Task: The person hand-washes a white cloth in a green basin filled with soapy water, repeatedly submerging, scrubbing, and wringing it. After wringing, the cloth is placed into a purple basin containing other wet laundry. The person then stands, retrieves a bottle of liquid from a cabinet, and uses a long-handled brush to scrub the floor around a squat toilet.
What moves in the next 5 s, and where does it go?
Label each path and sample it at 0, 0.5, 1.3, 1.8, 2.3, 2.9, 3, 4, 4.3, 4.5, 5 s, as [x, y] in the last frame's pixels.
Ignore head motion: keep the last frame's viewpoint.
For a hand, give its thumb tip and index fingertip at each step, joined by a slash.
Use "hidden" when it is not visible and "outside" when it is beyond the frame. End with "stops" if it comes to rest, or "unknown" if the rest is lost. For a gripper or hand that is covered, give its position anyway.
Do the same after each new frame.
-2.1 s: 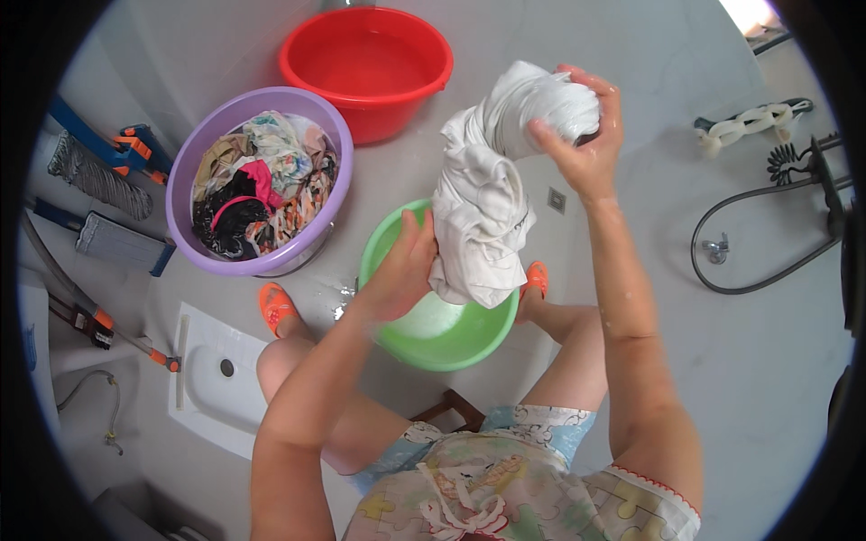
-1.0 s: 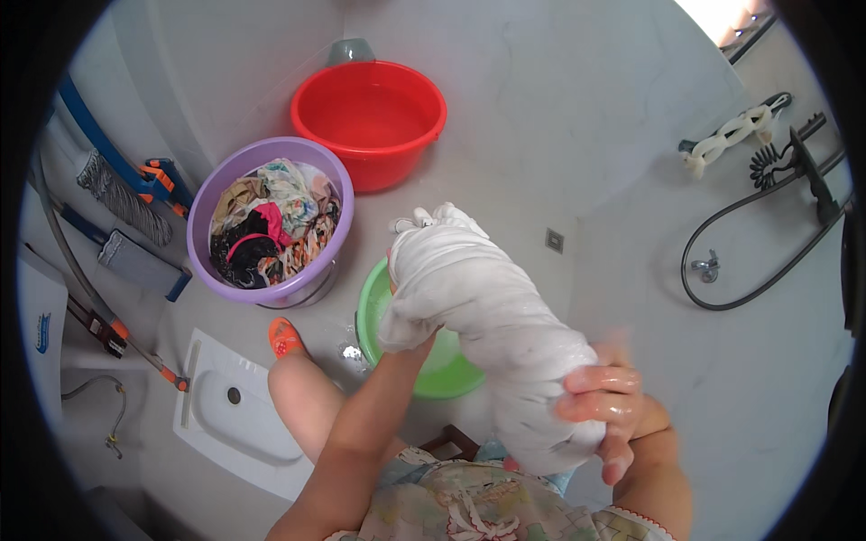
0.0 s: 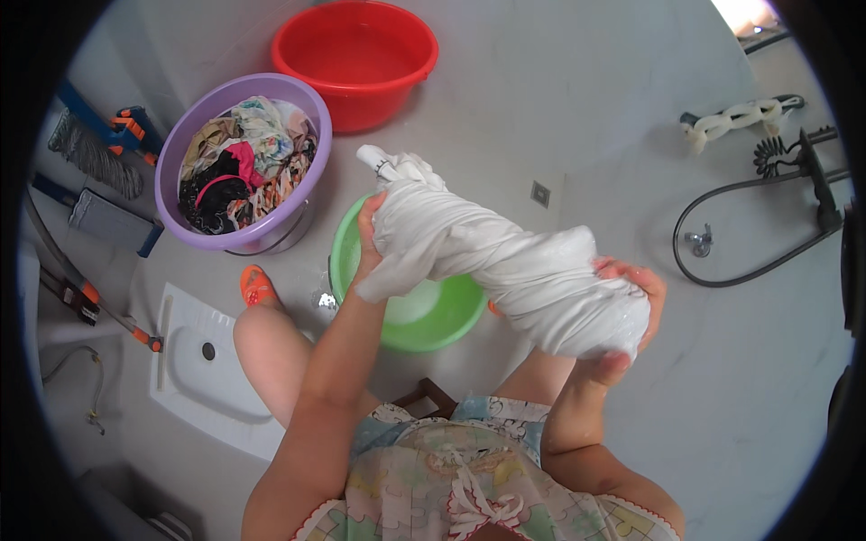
white cloth: [501, 257] [506, 254] [473, 270] [450, 257] [433, 255] [418, 236] [415, 228] [472, 161] [508, 94] [466, 151] [498, 270]
left hand: [379, 185]/[421, 173] [394, 190]/[425, 169] [472, 265]/[480, 220] [497, 314]/[503, 292] [498, 304]/[502, 287] [385, 189]/[388, 181] [379, 182]/[384, 176] [441, 260]/[410, 180] [401, 175]/[444, 199] [415, 169]/[466, 180] [399, 231]/[440, 212]
right hand: [624, 365]/[630, 269] [660, 308]/[634, 263] [532, 215]/[514, 228] [451, 167]/[453, 186] [418, 174]/[425, 180] [499, 169]/[489, 190] [499, 184]/[488, 198] [578, 130]/[561, 120] [595, 74]/[576, 36] [567, 173]/[533, 76] [610, 325]/[613, 256]

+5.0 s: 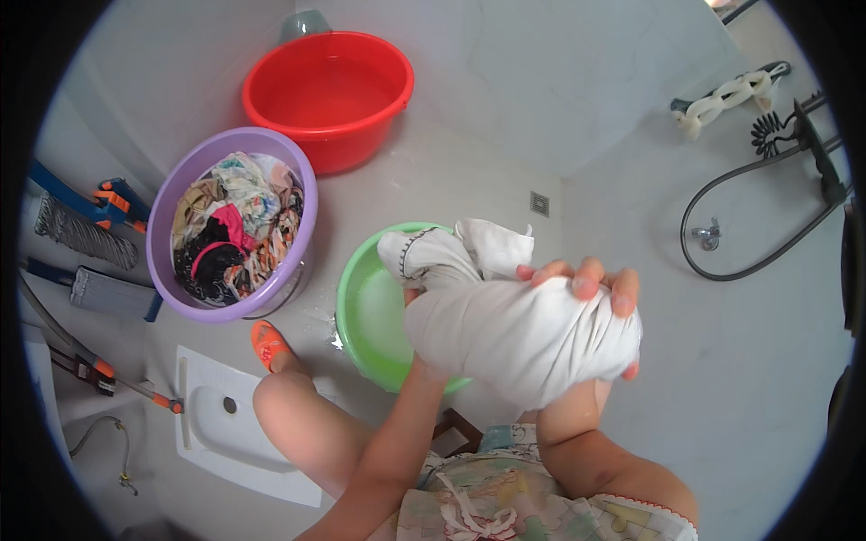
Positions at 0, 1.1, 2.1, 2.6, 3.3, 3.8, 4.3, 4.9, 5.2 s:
white cloth: [507, 322] [465, 294] [472, 296] [470, 285] [469, 279] [475, 315] [461, 331] [478, 291] [487, 290]
left hand: [401, 284]/[440, 256] [357, 285]/[387, 240] [361, 295]/[399, 248] [371, 284]/[403, 247] [368, 274]/[399, 242] [406, 278]/[443, 260] [388, 273]/[422, 252] [369, 272]/[390, 249] [361, 258]/[383, 238]
right hand: [626, 376]/[627, 312] [600, 291]/[564, 257] [576, 283]/[537, 254] [589, 294]/[552, 264] [582, 307]/[552, 273] [534, 348]/[537, 351] [503, 455]/[523, 406] [618, 295]/[589, 276] [596, 297]/[576, 281]

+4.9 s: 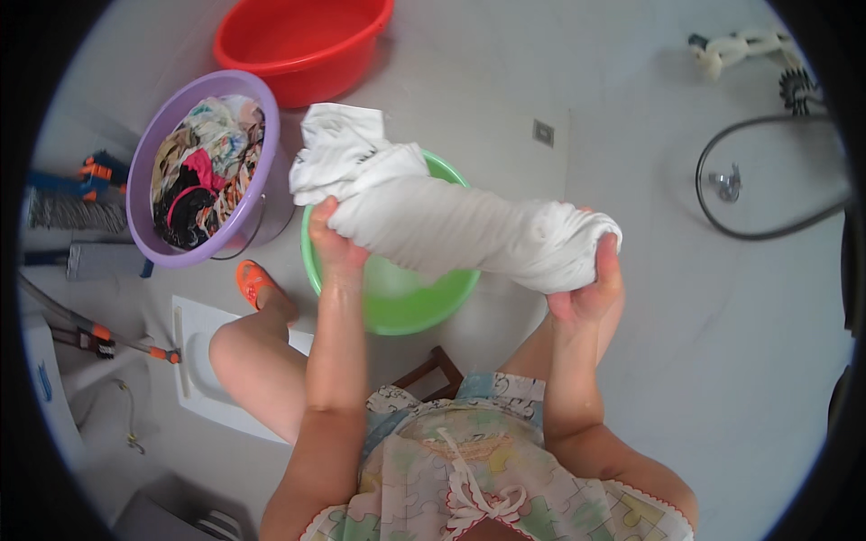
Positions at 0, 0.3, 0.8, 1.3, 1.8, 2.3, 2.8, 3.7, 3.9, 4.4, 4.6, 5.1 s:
white cloth: [440, 216] [447, 216] [390, 238] [370, 209] [416, 230] [414, 238] [408, 231] [201, 147] [200, 174] [230, 183] [247, 175] hidden
pile of mixed wet laundry: [207, 170] [207, 170] [207, 170] [207, 170] [207, 170] [207, 170] [207, 170] [207, 170] [195, 184] [221, 174] [237, 182] [244, 185]
left hand: [325, 200]/[352, 174] [304, 185]/[334, 162] [353, 286]/[349, 233] [347, 237]/[340, 168] [441, 312]/[442, 265] [476, 271]/[471, 254] [476, 257]/[473, 245] [175, 176]/[167, 185] [213, 196]/[166, 167] [245, 190]/[232, 177] [260, 188]/[253, 180] [273, 179]/[270, 171]
right hand: [611, 232]/[577, 206] [586, 232]/[563, 211] [506, 202]/[488, 207] [496, 170]/[467, 190] [434, 163]/[431, 179] [386, 167]/[402, 173] [373, 175]/[392, 174] [229, 67]/[263, 41] [207, 145]/[199, 102] [253, 180]/[232, 144] [272, 173]/[264, 150] [283, 168]/[278, 155]

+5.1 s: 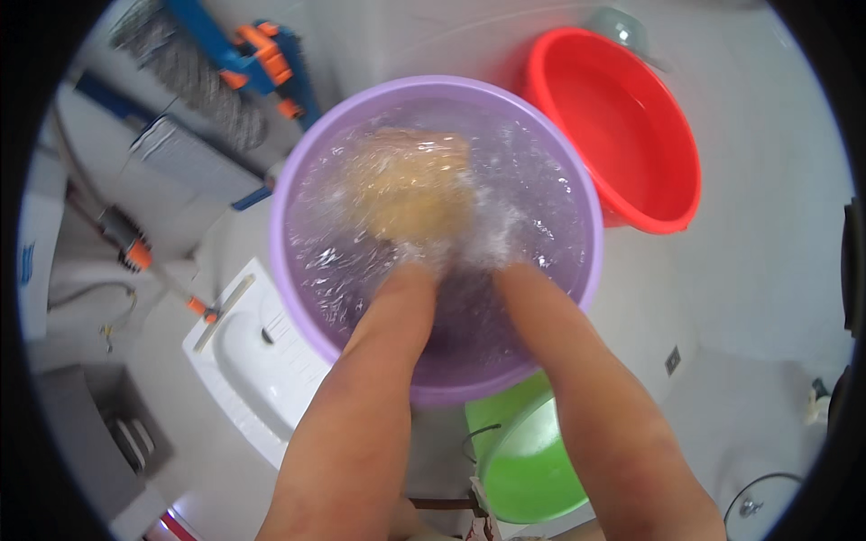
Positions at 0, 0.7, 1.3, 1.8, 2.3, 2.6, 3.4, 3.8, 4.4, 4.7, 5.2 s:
pile of mixed wet laundry: [430, 230] [450, 242] stops
left hand: [475, 263]/[471, 243] [453, 303]/[438, 290] [400, 352]/[395, 318] [284, 354]/[265, 315] [396, 293]/[363, 269] [403, 332]/[393, 312] [396, 376]/[373, 358] outside outside outside outside
right hand: [480, 245]/[481, 222] [555, 305]/[559, 273] [653, 417]/[665, 398] [606, 442]/[621, 423] [618, 416]/[628, 408] [621, 424]/[622, 421] [569, 448]/[564, 432] [523, 487]/[517, 467] [530, 473]/[522, 448] [482, 503]/[478, 475] outside

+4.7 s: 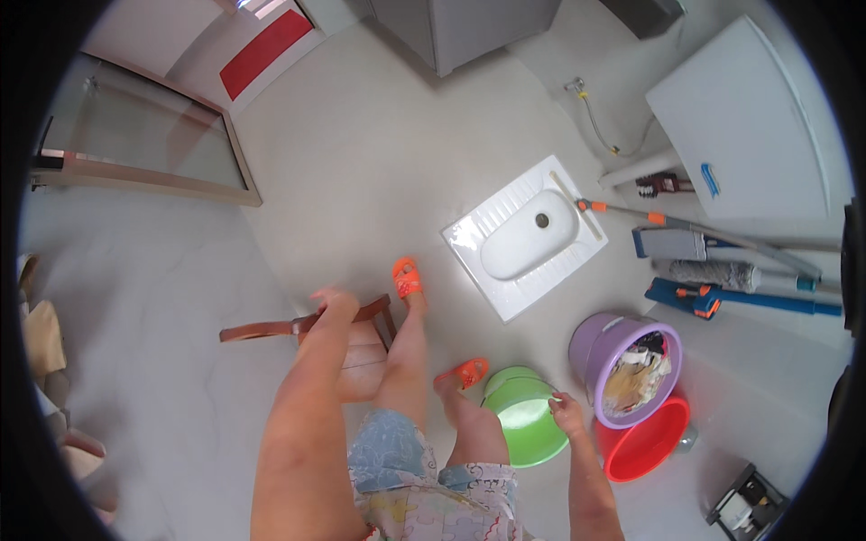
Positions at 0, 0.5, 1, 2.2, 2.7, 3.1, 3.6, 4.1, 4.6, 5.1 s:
gray cabinet door: hidden [376, 2] [376, 2] [341, 19] [308, 25] [302, 21] outside outside stops
white cleaner bottle: hidden hidden hidden outside outside outside outside outside [301, 50] [366, 201]
left hand: [342, 316]/[339, 311] [305, 317]/[305, 313] [323, 171]/[324, 171] [255, 8]/[257, 2] [222, 20]/[225, 16] [220, 16]/[223, 12] outside outside [339, 43]/[353, 43] [397, 121]/[405, 148]
right hand: [549, 402]/[553, 396] [487, 226]/[491, 213] [436, 123]/[439, 106] [337, 29]/[340, 28] outside outside outside [255, 13]/[288, 5] [288, 75]/[329, 89] [332, 210]/[382, 211]

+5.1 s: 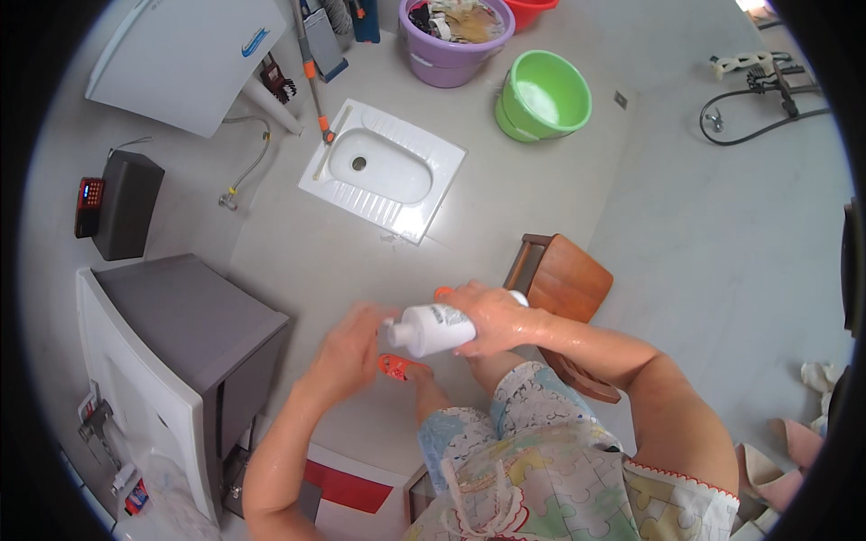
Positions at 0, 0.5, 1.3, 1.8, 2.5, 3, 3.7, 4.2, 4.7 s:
white cleaner bottle: [453, 323] [522, 181] [413, 92] [415, 148] [345, 313] [288, 520] outside [226, 492] hidden
left hand: [369, 335]/[389, 317] [383, 370]/[386, 356] [400, 372]/[394, 357] [399, 361]/[395, 349] [384, 367]/[347, 348] [325, 469]/[302, 466] [321, 527]/[313, 530] [334, 533]/[335, 537] outside
right hand: [461, 348]/[441, 308] [532, 198]/[522, 166] [434, 83]/[429, 71] [450, 146]/[434, 128] [393, 307]/[390, 256] [366, 452]/[338, 424] [300, 488]/[274, 473] [218, 436]/[205, 424] [279, 432]/[257, 423]

